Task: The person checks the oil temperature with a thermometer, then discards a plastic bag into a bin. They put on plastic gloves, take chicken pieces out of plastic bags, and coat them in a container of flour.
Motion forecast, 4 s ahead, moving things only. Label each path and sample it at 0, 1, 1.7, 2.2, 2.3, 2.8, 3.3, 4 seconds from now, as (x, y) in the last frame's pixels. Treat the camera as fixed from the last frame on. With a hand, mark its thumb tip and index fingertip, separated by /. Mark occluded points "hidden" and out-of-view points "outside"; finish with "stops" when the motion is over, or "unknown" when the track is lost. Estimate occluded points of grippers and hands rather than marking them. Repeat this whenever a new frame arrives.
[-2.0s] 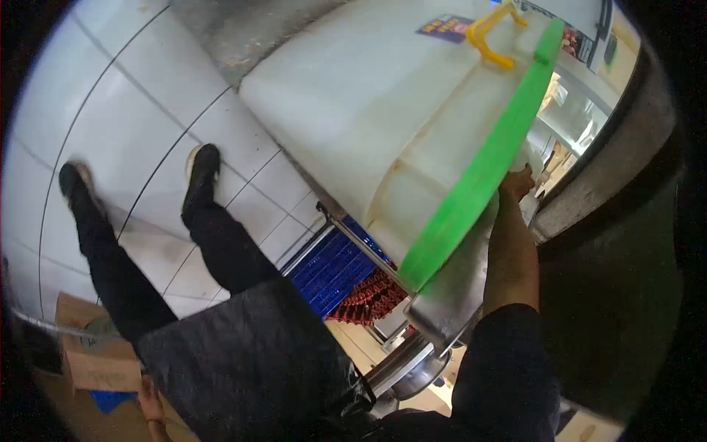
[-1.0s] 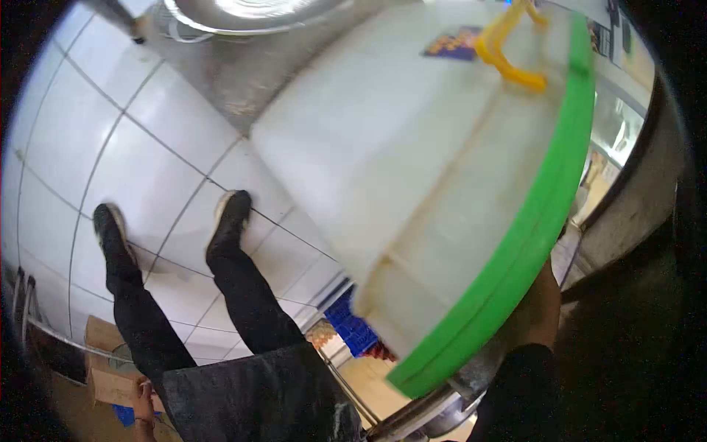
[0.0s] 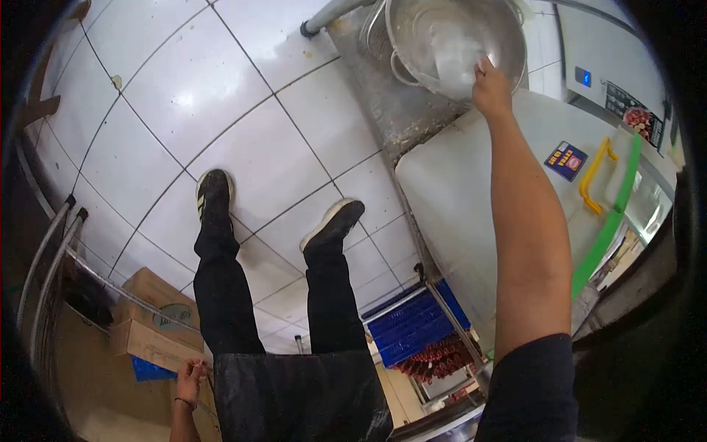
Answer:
clear plastic bag: (462, 57) (428, 40) (433, 38) (433, 38) (421, 34) (417, 46) (438, 45) (438, 45)
clear plastic gloves: hidden hidden (224, 350) (133, 306) (164, 312) (210, 325) (199, 334) hidden
left hand: (198, 363)/(200, 362) (198, 361)/(201, 360) (226, 389)/(241, 327) (148, 316)/(149, 324) (175, 331)/(175, 331) (220, 337)/(212, 332) (180, 368)/(182, 331) unknown
right hand: (480, 69)/(482, 56) (447, 53)/(472, 52) (285, 384)/(295, 345) (426, 88)/(432, 90) (418, 48)/(426, 50) (423, 40)/(431, 40) (517, 92)/(525, 90) unknown

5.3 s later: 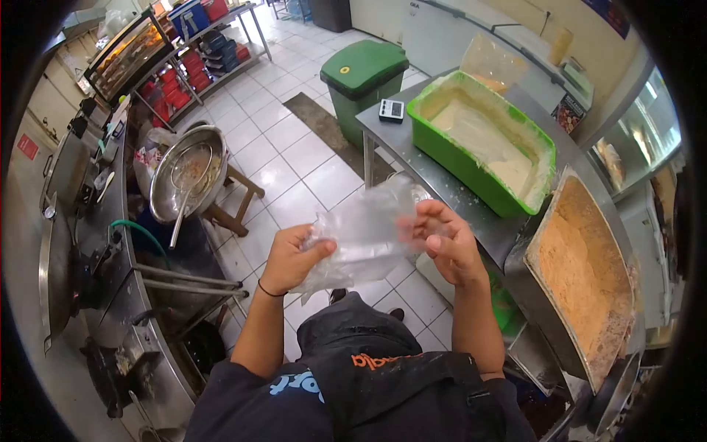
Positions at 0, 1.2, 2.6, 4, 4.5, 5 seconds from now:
clear plastic gloves: (365, 234) (287, 197) (278, 257) (295, 272) (282, 204) (286, 223)
left hand: (333, 241)/(333, 238) (255, 180)/(279, 193) (290, 239)/(274, 239) (309, 246)/(317, 230) (289, 231)/(291, 226) (313, 254)/(312, 249)
right hand: (424, 231)/(419, 209) (319, 114)/(324, 114) (278, 252)/(287, 226) (279, 284)/(276, 267) (308, 217)/(319, 181) (332, 188)/(299, 179)

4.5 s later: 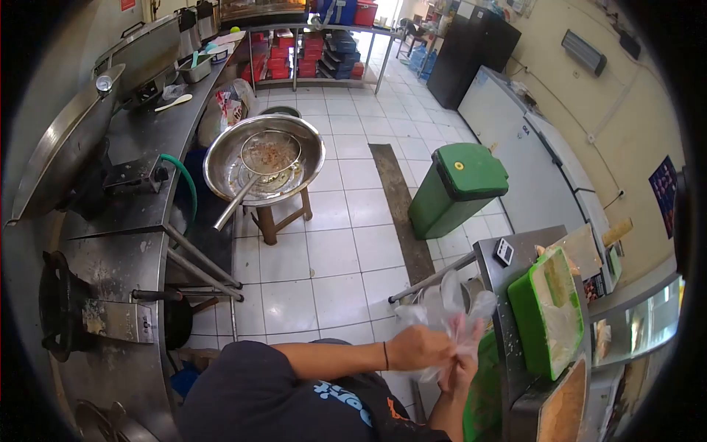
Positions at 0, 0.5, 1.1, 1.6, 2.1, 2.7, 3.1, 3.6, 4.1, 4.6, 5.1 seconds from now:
clear plastic gloves: (442, 320) (427, 333) (421, 257) (448, 292) (435, 288) (426, 303) (416, 296) (401, 316) (398, 343) (416, 346) (425, 338)
left hand: (450, 355)/(447, 348) (445, 373)/(440, 366) (403, 269)/(410, 236) (415, 292)/(411, 263) (409, 308)/(411, 292) (389, 325)/(393, 318) (384, 312)/(382, 310) (400, 345)/(395, 340) (387, 341)/(375, 335) (403, 344)/(396, 340) (412, 346)/(412, 349)
right hand: (465, 348)/(479, 318) (492, 334)/(466, 308) (490, 326)/(507, 308) (481, 321)/(476, 318) (452, 311)/(455, 305) (439, 307)/(434, 301) (443, 313)/(441, 310) (404, 348)/(419, 325) (422, 350)/(429, 334) (418, 351)/(425, 337) (422, 349)/(423, 346)

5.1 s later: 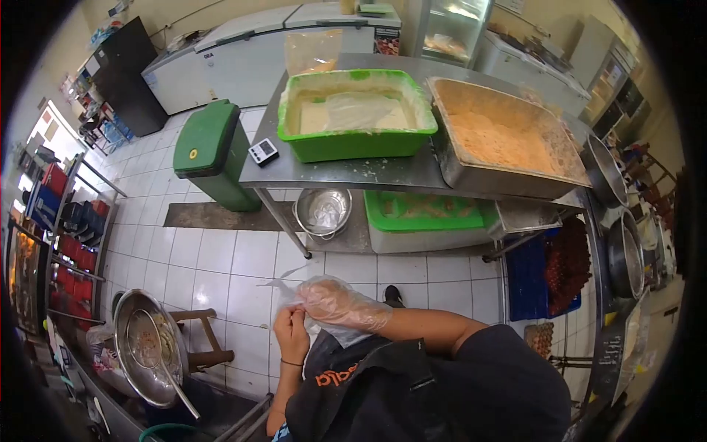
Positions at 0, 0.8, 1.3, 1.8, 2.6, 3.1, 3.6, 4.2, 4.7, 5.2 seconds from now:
left hand: (301, 312)/(305, 311) (272, 296)/(291, 281) (313, 280)/(297, 273) (327, 256)/(347, 239) (452, 176)/(444, 167) (496, 156)/(478, 122) (515, 161)/(504, 146) (516, 148)/(510, 144) (528, 151)/(525, 139) (556, 122)/(555, 118)
right hand: (306, 304)/(305, 299) (318, 323)/(310, 320) (326, 332)/(322, 327) (344, 324)/(341, 317) (600, 212)/(598, 207) (529, 169)/(524, 140) (517, 166)/(507, 156) (526, 146)/(522, 151) (596, 157)/(593, 152) (584, 160)/(583, 155)

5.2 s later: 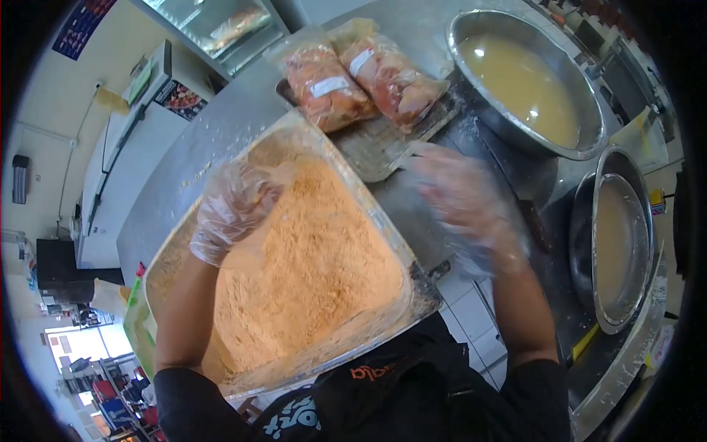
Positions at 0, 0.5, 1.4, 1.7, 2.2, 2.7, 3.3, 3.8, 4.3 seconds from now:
labelled bag of raw chicken: (389, 75) (394, 82) (424, 75) (410, 113) (418, 128) (464, 150) (412, 154) (422, 146) (414, 151)
wooden-handled knife: (517, 199) (517, 199) (531, 208) (539, 228) (514, 194) (586, 80) (546, 224) (540, 232) (540, 232)
left hand: (274, 189)/(265, 181) (372, 46)/(364, 40) outside (418, 23)/(380, 9) (427, 40)/(394, 38) (468, 76)/(465, 57) (415, 47)/(373, 63) (419, 67)/(404, 50) (408, 53)/(414, 33)
right hand: (427, 183)/(421, 165) (402, 169)/(399, 164) (541, 243)/(553, 233) (543, 271)/(550, 263) (550, 289)/(555, 272) (603, 146)/(597, 127) (552, 259)/(558, 256) (437, 179)/(441, 156) (455, 162)/(459, 152)

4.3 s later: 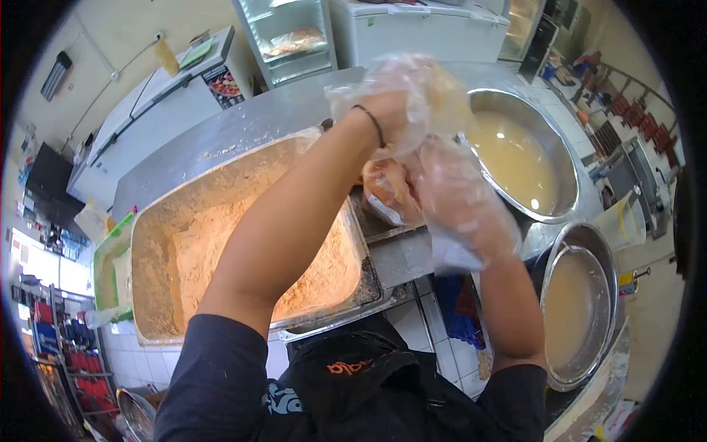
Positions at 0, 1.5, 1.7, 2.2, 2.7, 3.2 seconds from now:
labelled bag of raw chicken: (398, 177) (340, 187) (394, 198) (431, 184) (425, 149) (424, 156)
raw chicken piece: hidden hidden hidden hidden (423, 122) (238, 204)
left hand: (408, 101)/(417, 90) (348, 108)/(358, 95) (384, 114)/(391, 99) (366, 168)/(365, 156) (392, 181)/(393, 159) (401, 189)/(403, 168)
right hand: (420, 181)/(425, 176) (342, 171)/(350, 161) (424, 163)/(428, 161) (445, 174)/(448, 172) (447, 131)/(451, 129) (418, 97)/(426, 91)

